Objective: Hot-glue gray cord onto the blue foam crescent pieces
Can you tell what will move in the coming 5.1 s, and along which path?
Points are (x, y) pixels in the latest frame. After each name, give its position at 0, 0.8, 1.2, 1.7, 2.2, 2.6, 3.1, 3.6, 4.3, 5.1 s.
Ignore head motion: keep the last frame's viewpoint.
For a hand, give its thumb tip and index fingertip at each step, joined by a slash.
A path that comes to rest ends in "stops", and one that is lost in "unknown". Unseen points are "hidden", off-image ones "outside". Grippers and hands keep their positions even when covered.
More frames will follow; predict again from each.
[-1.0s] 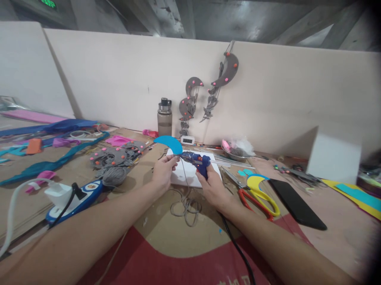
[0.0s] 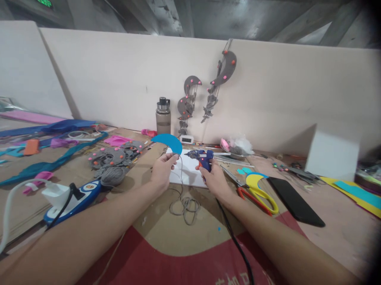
blue foam crescent: (170, 140) (189, 149) (188, 147) (189, 147) (189, 146) (191, 148) stops
left hand: (179, 156)/(178, 156) (190, 165)/(189, 165) (189, 164)/(189, 164) (191, 165)/(190, 166) (192, 165)/(191, 167) (191, 165)/(190, 170) (192, 166)/(192, 172) (191, 165)/(191, 170) (192, 166)/(190, 171) (196, 172)/(190, 168)
right hand: (201, 167)/(202, 163) (190, 171)/(195, 163) (200, 164)/(199, 167) (199, 165)/(199, 169) (197, 166)/(200, 169) (197, 165)/(199, 165) (200, 169)/(198, 166) (199, 164)/(198, 163) (198, 165)/(198, 166) (196, 166)/(195, 168)

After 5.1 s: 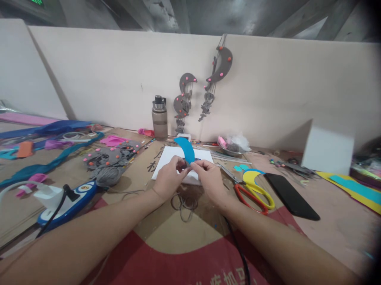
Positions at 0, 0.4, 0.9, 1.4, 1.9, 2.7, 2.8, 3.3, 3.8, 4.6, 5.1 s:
blue foam crescent: (187, 147) (191, 156) (193, 156) (197, 157) (197, 154) (201, 153) (201, 154) (195, 148) (176, 139) (179, 142) (182, 145)
blue hot glue gun: hidden hidden hidden hidden hidden hidden hidden (200, 162) (200, 162) (197, 163) (221, 140)
gray cord: (185, 203) (184, 203) (185, 204) (184, 204) (185, 204) (185, 204) (185, 203) (186, 204) (151, 199) (166, 192) (166, 192)
left hand: (192, 170)/(186, 166) (190, 168)/(186, 167) (190, 167)/(186, 165) (188, 165)/(186, 165) (188, 161)/(183, 162) (190, 162)/(189, 167) (190, 163)/(190, 168) (183, 157)/(183, 162) (168, 148)/(167, 152) (171, 150)/(169, 154) (173, 151)/(172, 155)
right hand: (192, 164)/(192, 166) (194, 164)/(193, 164) (195, 165)/(193, 165) (192, 165)/(191, 165) (193, 164)/(193, 167) (196, 162)/(195, 167) (196, 162)/(195, 166) (191, 167)/(187, 169) (153, 252)/(143, 245) (199, 173)/(205, 168) (217, 154)/(218, 150)

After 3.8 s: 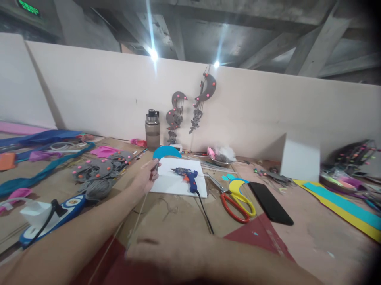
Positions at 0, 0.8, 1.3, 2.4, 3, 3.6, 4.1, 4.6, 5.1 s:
blue foam crescent: (167, 151) (170, 154) (173, 157) (173, 160) (174, 160) (174, 161) (174, 160) (172, 158) (169, 156)
blue hot glue gun: (188, 176) (187, 174) (208, 152) (185, 170) stops
gray cord: (141, 211) (156, 204) (156, 204) (155, 208) (155, 209) stops
left hand: (159, 160)/(158, 163) (161, 162)/(160, 165) (163, 163)/(163, 166) (167, 166)/(167, 170) (169, 167)/(168, 171) (169, 168)/(168, 171) (167, 166)/(166, 171) (164, 164)/(164, 168) (162, 162)/(161, 166)
right hand: (141, 262)/(132, 257) (188, 183)/(194, 178) (204, 166)/(206, 161) (183, 180)/(181, 177) (182, 180)/(180, 175) (183, 180)/(181, 175) (183, 180)/(182, 176) (184, 181)/(183, 176) (186, 182)/(186, 180)

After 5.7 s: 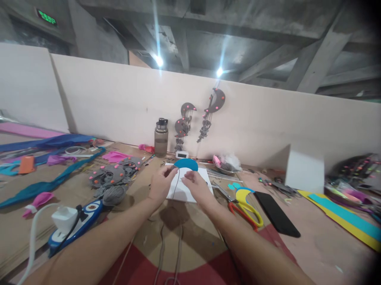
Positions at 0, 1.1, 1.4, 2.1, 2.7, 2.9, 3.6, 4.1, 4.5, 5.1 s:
blue foam crescent: (187, 163) (192, 159) (193, 161) (179, 163) (177, 158) (178, 161) (177, 163) (173, 158) (164, 159) (166, 164)
gray cord: (163, 227) (173, 218) (180, 217) (182, 227) (183, 225) (184, 225) (184, 227) (184, 226) (184, 229) (181, 229)
left hand: (177, 169)/(178, 169) (180, 170)/(181, 173) (180, 169)/(180, 174) (188, 177)/(186, 179) (183, 173)/(183, 176) (185, 174)/(184, 177) (183, 175)/(182, 175) (179, 171)/(179, 171) (171, 167)/(171, 167) (175, 174)/(174, 175)
right hand: (183, 177)/(186, 174) (186, 168)/(187, 170) (187, 169)/(189, 170) (189, 172)/(186, 166) (190, 170)/(188, 171) (191, 171)/(189, 174) (191, 173)/(189, 174) (190, 171)/(189, 170) (181, 181)/(180, 184) (207, 178)/(206, 177)

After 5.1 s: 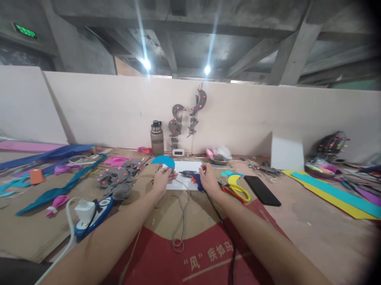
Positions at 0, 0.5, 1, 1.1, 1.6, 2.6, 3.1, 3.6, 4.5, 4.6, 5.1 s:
blue foam crescent: (164, 160) (165, 161) (165, 161) (164, 161) (174, 162) (171, 160) (169, 160) (168, 161) (168, 160) (168, 160) (171, 160)
blue hot glue gun: (193, 177) (193, 177) (193, 177) (193, 177) (193, 177) (193, 177) (193, 177) (193, 177) (196, 170) (198, 164) (203, 152)
right hand: (201, 168)/(200, 167) (197, 174)/(199, 177) (198, 175)/(198, 177) (199, 175)/(198, 175) (191, 178)/(188, 173) (198, 174)/(196, 174) (195, 180)/(198, 175) (196, 182)/(197, 175) (200, 178)/(201, 177) (199, 174)/(199, 175) (200, 163)/(201, 155)

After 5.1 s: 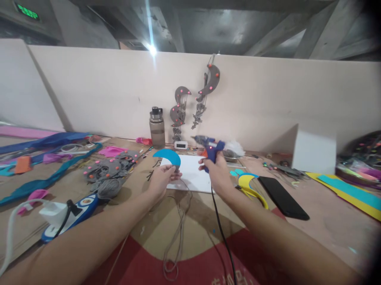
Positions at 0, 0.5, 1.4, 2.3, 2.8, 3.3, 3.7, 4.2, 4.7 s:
blue foam crescent: (169, 154) (169, 154) (169, 154) (167, 154) (166, 153) (164, 152) (169, 152) (176, 156) (176, 158)
blue hot glue gun: (211, 146) (203, 155) (192, 170) (192, 170) (193, 169) (196, 165) (197, 169) stops
left hand: (178, 167)/(177, 168) (177, 165)/(178, 168) (177, 166)/(176, 168) (177, 165)/(176, 167) (175, 164)/(174, 166) (173, 163)/(173, 165) (177, 164)/(177, 166) (181, 171)/(181, 172) (183, 173)/(183, 174)
right hand: (205, 159)/(206, 150) (200, 162)/(198, 161) (191, 178)/(189, 174) (191, 178)/(190, 172) (192, 177)/(191, 173) (194, 172)/(196, 170) (199, 171)/(206, 174) (182, 178)/(187, 170) unknown

